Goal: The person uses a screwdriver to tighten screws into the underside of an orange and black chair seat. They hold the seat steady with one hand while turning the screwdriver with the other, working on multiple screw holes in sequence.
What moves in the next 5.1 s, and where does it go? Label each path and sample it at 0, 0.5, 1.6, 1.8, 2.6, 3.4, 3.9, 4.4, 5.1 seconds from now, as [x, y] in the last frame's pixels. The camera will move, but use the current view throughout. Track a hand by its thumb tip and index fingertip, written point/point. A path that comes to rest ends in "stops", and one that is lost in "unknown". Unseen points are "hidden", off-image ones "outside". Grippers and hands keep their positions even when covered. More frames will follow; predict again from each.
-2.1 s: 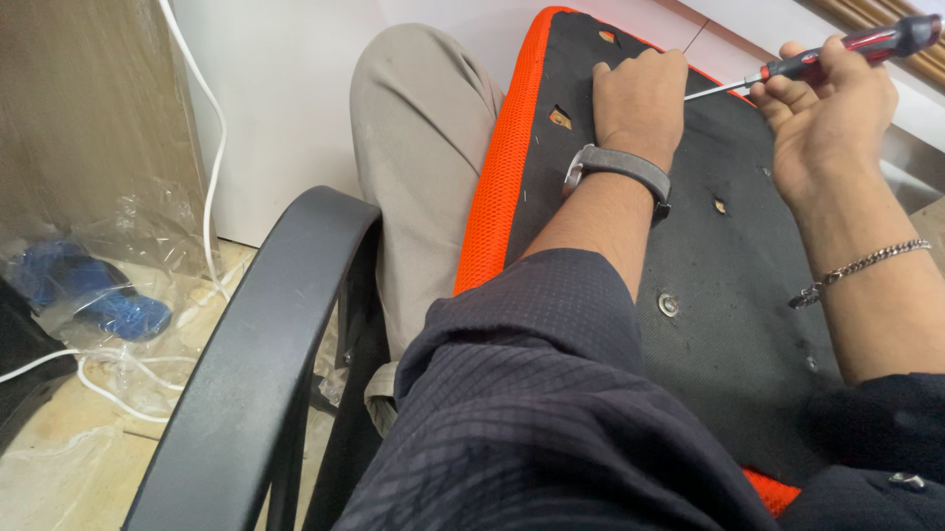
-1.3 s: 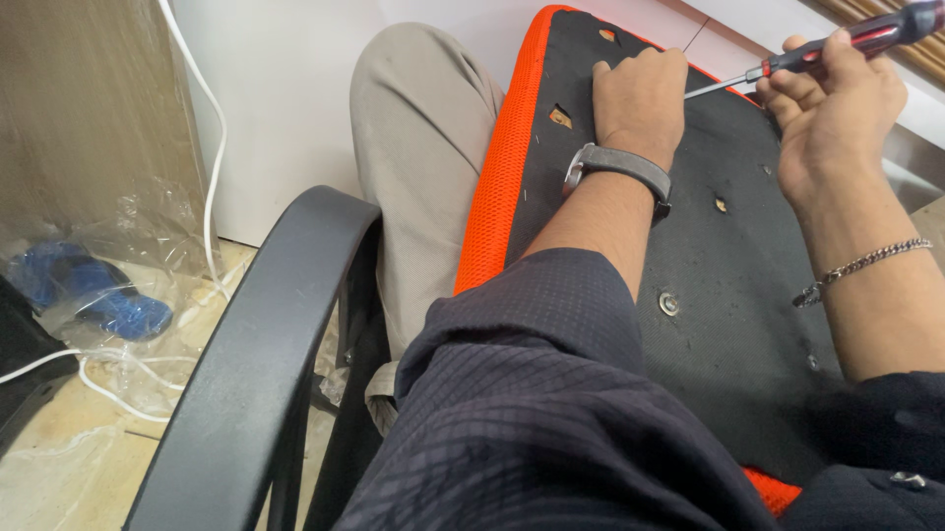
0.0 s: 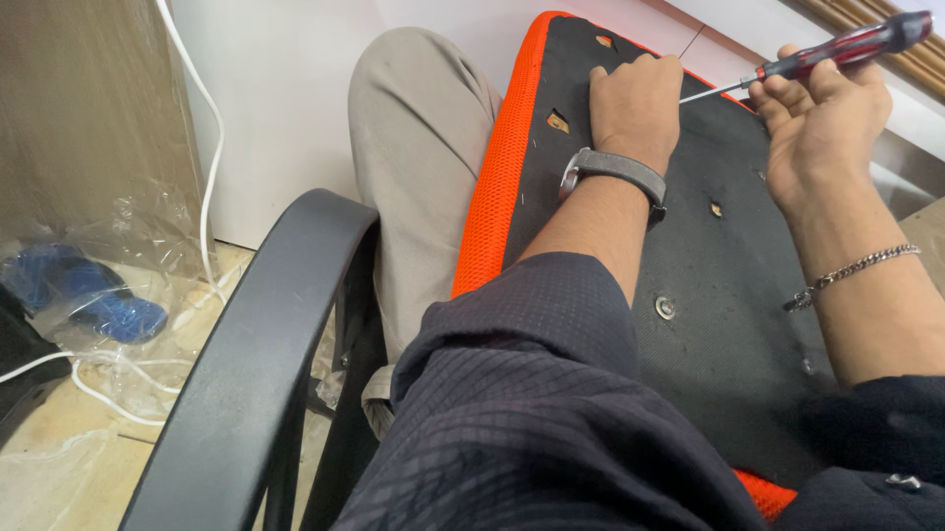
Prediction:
red and black screwdriver: [809, 62] [810, 65] [810, 69] [810, 60] [812, 66] [795, 70] [791, 81] [792, 68] [790, 64]
left hand: [659, 97]/[664, 94] [662, 94]/[666, 90] [660, 101]/[667, 91] [659, 107]/[666, 93] [657, 107]/[664, 101] [649, 130]/[653, 120] [643, 126]/[648, 127] [664, 120]/[652, 118] [665, 120]/[653, 124]
right hand: [829, 64]/[828, 53] [838, 60]/[822, 54] [830, 67]/[821, 61] [822, 54]/[825, 52] [808, 53]/[831, 52] [829, 65]/[839, 43] [815, 67]/[834, 67] [810, 59]/[840, 49] [819, 54]/[818, 39]

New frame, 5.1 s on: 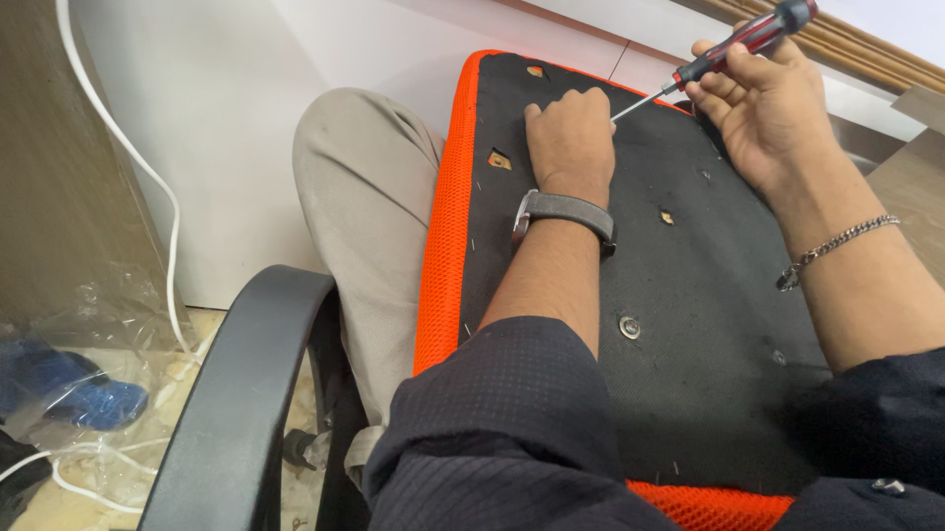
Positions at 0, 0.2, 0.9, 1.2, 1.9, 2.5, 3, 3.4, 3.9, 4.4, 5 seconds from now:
red and black screwdriver: [715, 60] [714, 59] [712, 68] [711, 68] [715, 75] [716, 76] [724, 68] [721, 68] [728, 91] [730, 95] [720, 96]
left hand: [607, 128]/[597, 133] [608, 130]/[597, 131] [598, 145]/[595, 137] [587, 135]/[593, 136] [587, 130]/[591, 138] [587, 127]/[593, 130] [588, 139]/[592, 135] [591, 127]/[595, 127] [589, 128]/[598, 123] [591, 119]/[599, 117] [610, 133]/[607, 121]
right hand: [739, 48]/[737, 34] [741, 47]/[740, 28] [731, 35]/[735, 52] [734, 49]/[734, 53] [726, 57]/[746, 54] [722, 47]/[721, 62] [742, 41]/[738, 53] [729, 48]/[735, 51] [735, 88]/[762, 77] [726, 99]/[734, 93] [711, 89]/[676, 99]

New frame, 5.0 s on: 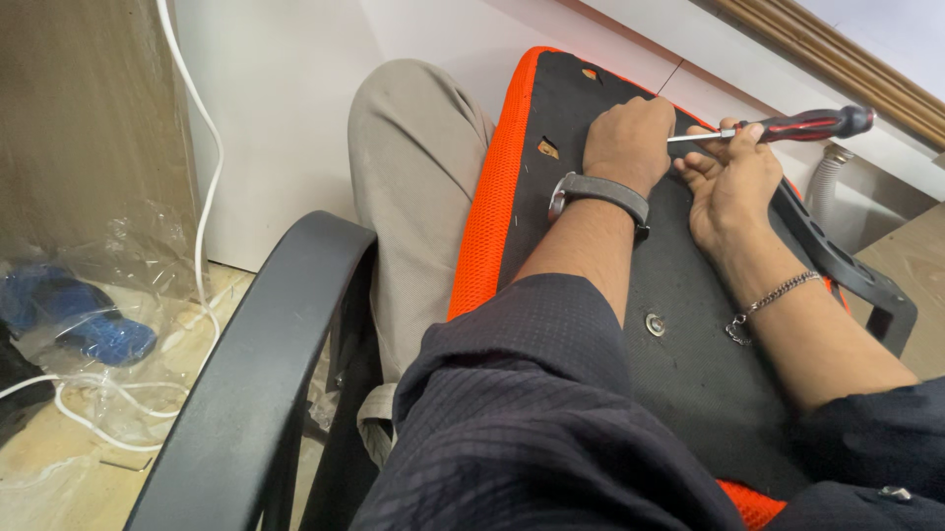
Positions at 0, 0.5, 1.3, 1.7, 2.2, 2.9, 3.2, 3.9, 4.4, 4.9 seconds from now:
red and black screwdriver: [771, 130] [778, 122] [780, 117] [781, 112] [777, 113] [775, 104] [772, 96] [792, 132] [786, 130] [778, 125]
left hand: [659, 147]/[659, 136] [663, 140]/[663, 129] [657, 136]/[658, 140] [656, 130]/[656, 132] [657, 126]/[654, 129] [656, 135]/[655, 130] [662, 132]/[653, 132] [643, 135]/[646, 133] [648, 155]/[642, 128] [655, 160]/[643, 134]
right hand: [764, 122]/[726, 126] [707, 129]/[691, 122] [723, 115]/[701, 131] [720, 106]/[692, 129] [710, 125]/[690, 125] [709, 116]/[687, 115] [695, 113]/[682, 125] [744, 118]/[723, 134] [730, 118]/[707, 134] [713, 119]/[695, 135]

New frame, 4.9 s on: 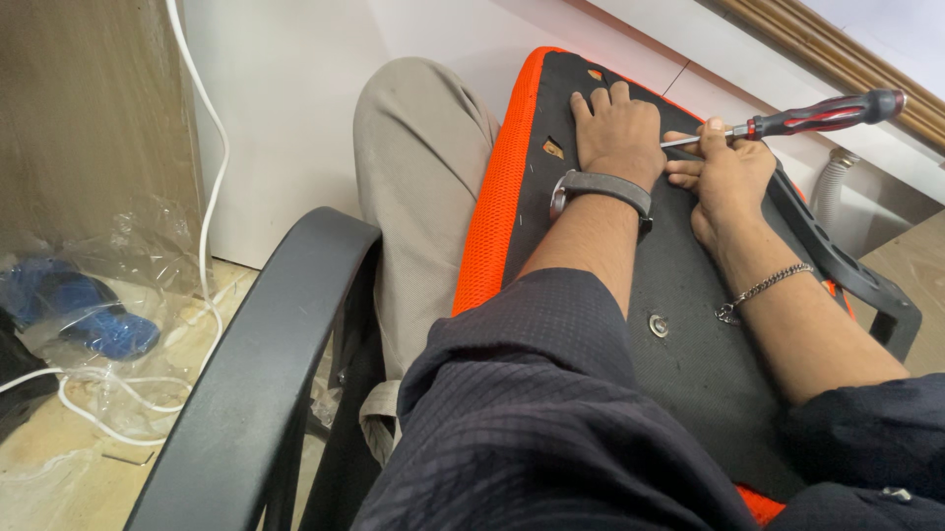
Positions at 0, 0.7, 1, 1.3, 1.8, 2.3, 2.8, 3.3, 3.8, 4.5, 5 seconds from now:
left hand: [657, 158]/[645, 131] [651, 145]/[643, 124] [652, 144]/[643, 125] [649, 146]/[642, 126] [663, 139]/[646, 122] [656, 141]/[650, 122] [659, 156]/[646, 125] [663, 135]/[653, 120] [648, 140]/[639, 111] [661, 140]/[644, 113] [651, 143]/[642, 123]

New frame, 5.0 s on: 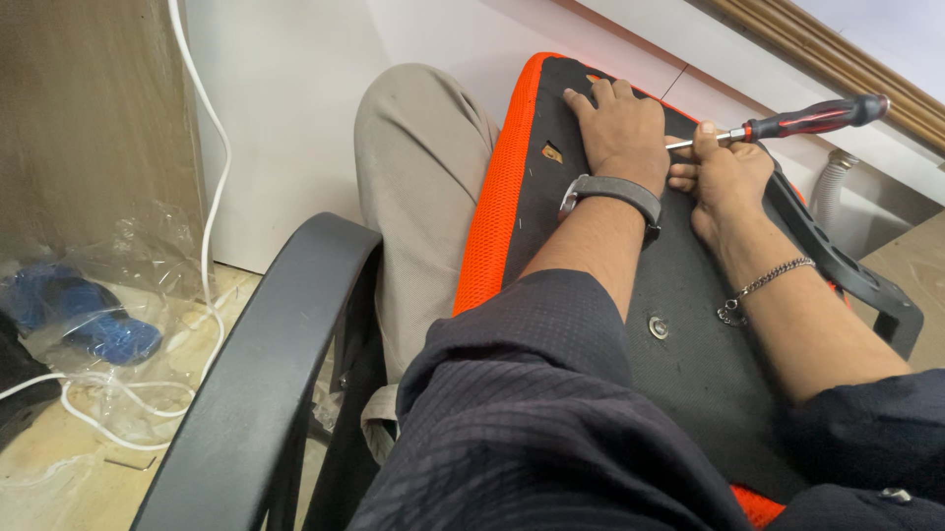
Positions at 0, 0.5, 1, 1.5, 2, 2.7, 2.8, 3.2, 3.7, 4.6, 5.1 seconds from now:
red and black screwdriver: [775, 125] [781, 121] [778, 82] [769, 78] [782, 91] [800, 114] [801, 113] [796, 114] [791, 117] stops
left hand: [649, 145]/[640, 126] [662, 134]/[642, 118] [657, 119]/[648, 117] [664, 159]/[643, 121] [653, 146]/[644, 126] [687, 138]/[646, 107] [688, 136]/[645, 105] [676, 140]/[645, 113] [647, 134]/[636, 116] [686, 165]/[643, 125] [677, 145]/[638, 121]
right hand: [705, 123]/[693, 144] [707, 114]/[694, 136] [691, 97]/[687, 125] [687, 110]/[680, 110] [705, 110]/[710, 116] [721, 113]/[717, 121] [721, 111]/[714, 118] [721, 111]/[710, 121] [717, 115]/[708, 124] [720, 115]/[710, 125] [715, 117]/[702, 126]

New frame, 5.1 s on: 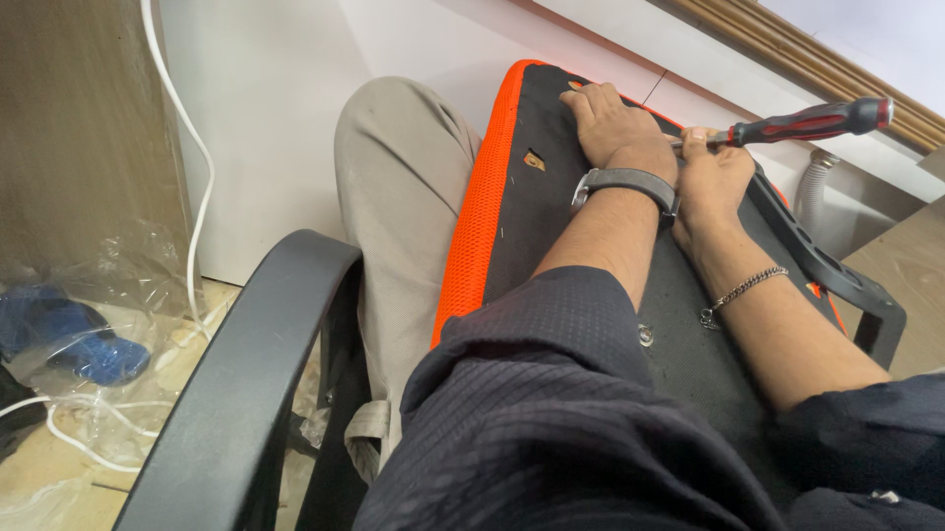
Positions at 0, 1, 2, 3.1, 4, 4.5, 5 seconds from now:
red and black screwdriver: [769, 130] [769, 126] [766, 131] [748, 113] [737, 112] [745, 106] [752, 117]
left hand: [658, 155]/[620, 132] [659, 151]/[620, 131] [646, 153]/[621, 130] [650, 144]/[634, 137] [631, 158]/[623, 139] [635, 151]/[634, 134] [649, 161]/[653, 153]
right hand: [694, 126]/[682, 135] [695, 129]/[684, 140] [695, 130]/[684, 139] [671, 125]/[664, 140] [657, 134]/[662, 137] [715, 103]/[730, 105] [722, 118]/[767, 114]

